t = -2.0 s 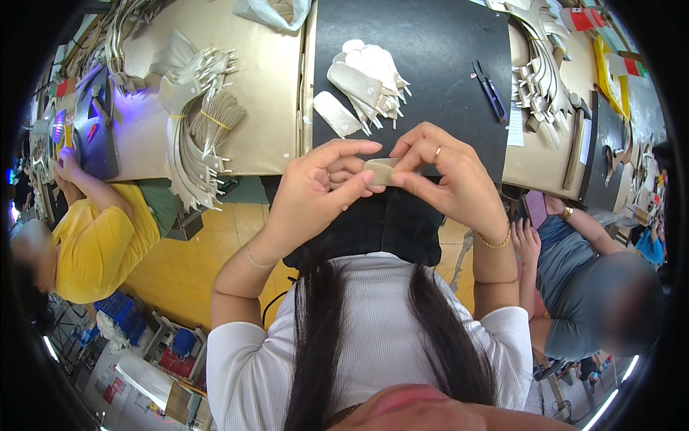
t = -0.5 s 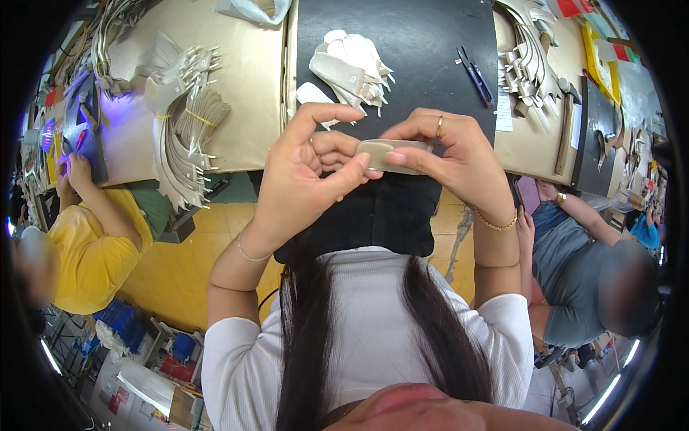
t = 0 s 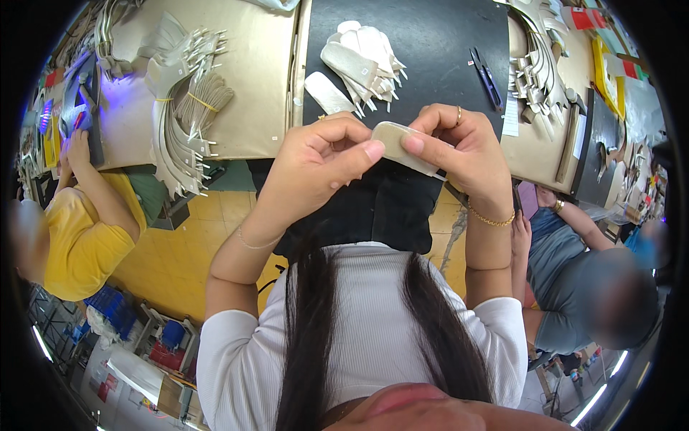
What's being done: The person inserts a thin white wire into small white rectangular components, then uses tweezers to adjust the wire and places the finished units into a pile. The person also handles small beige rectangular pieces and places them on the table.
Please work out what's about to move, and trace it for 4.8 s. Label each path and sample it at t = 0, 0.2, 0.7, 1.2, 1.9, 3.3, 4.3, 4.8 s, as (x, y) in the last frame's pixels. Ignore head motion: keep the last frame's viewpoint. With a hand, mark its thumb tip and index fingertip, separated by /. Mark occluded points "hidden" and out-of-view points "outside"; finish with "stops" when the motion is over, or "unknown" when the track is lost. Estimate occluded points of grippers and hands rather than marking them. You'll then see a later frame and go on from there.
white pronged rectangular component: (409, 149) (409, 149) (433, 38) hidden hidden (437, 37) stops
white pronged rectangular component: (328, 95) (328, 95) (332, 97) (288, 96) (256, 86) (360, 134) (379, 132) (391, 127)
small beige rounded pad: (392, 140) (389, 141) (424, 31) hidden hidden (425, 28) stops
small beige rounded pad: hidden hidden hidden hidden hidden (341, 137) (354, 134) (369, 121)
left hand: (374, 144)/(374, 155) (380, 153)/(371, 153) (328, 97)/(305, 73) (282, 97)/(280, 82) (259, 96)/(259, 79) (351, 149)/(361, 111) (353, 145)/(338, 90) (354, 121)/(360, 140)
right hand: (401, 141)/(407, 145) (397, 144)/(401, 144) (437, 30)/(458, 3) outside outside (379, 131)/(381, 121) (391, 126)/(398, 92) (382, 116)/(388, 122)

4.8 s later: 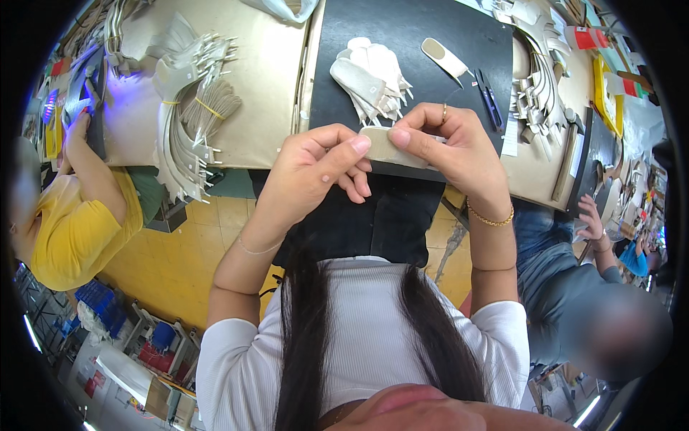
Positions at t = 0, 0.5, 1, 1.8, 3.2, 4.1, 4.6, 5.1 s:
white pronged rectangular component: (398, 149) (406, 141) hidden hidden (455, 66) stops
white pronged rectangular component: (357, 81) (357, 81) (360, 83) (364, 118) (366, 149) (387, 174) (384, 168) (399, 168)
small beige rounded pad: (379, 142) (389, 134) hidden hidden (447, 56) stops
small beige rounded pad: hidden hidden hidden hidden (374, 146) (376, 166) (369, 159) (384, 152)
left hand: (361, 139)/(365, 157) (377, 141)/(373, 133) (360, 92)/(344, 71) (363, 109)/(368, 110) (347, 149)/(359, 114) (366, 174)/(379, 141) (360, 166)/(363, 124) (354, 144)/(361, 126)
right hand: (388, 135)/(393, 140) (406, 132)/(410, 127) (387, 5)/outside outside (393, 143)/(395, 146) (397, 166)/(400, 160) (405, 153)/(413, 147) (392, 155)/(392, 151)

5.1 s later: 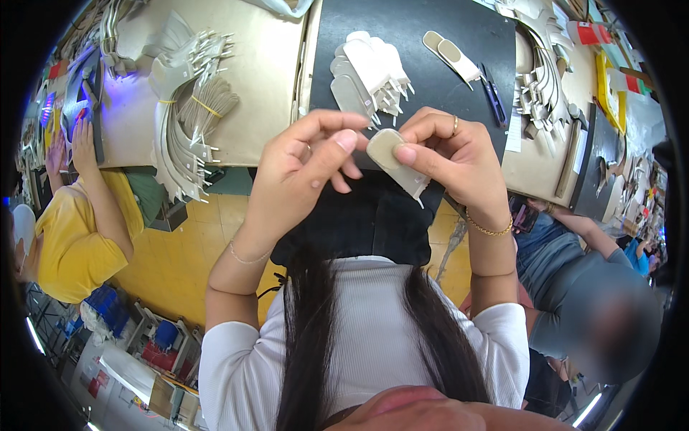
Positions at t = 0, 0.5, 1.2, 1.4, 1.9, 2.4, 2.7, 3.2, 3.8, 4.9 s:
white pronged rectangular component: (401, 165) (398, 158) (462, 59) stops
white pronged rectangular component: hidden hidden (364, 67) (361, 69) (364, 87) (329, 51) (342, 55) (371, 100) (376, 109) (386, 123)
small beige rounded pad: (385, 149) (385, 139) (455, 47) stops
small beige rounded pad: hidden hidden hidden hidden hidden outside (359, 35) (369, 102) (367, 110) (369, 114)
left hand: (354, 141)/(362, 122) (383, 151)/(377, 142) (366, 73)/(349, 44) (370, 72)/(354, 61) (349, 62)/(352, 76) (314, 48)/(316, 32) (324, 67)/(325, 36) (352, 124)/(363, 75) (355, 121)/(366, 78) (360, 120)/(338, 56)
right hand: (393, 152)/(393, 147) (394, 145)/(397, 139) outside outside outside outside (383, 23)/(379, 27) (388, 101)/(388, 95) (387, 111)/(394, 108) (381, 120)/(387, 114)

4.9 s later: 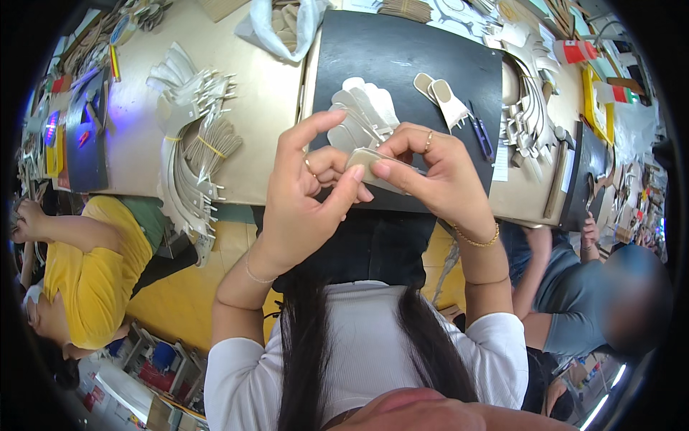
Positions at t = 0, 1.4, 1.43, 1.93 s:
left hand: (356, 170)/(336, 108) (361, 153)/(356, 144) (361, 153)/(357, 143) (357, 152)/(356, 138)
right hand: (375, 169)/(380, 162) outside outside outside

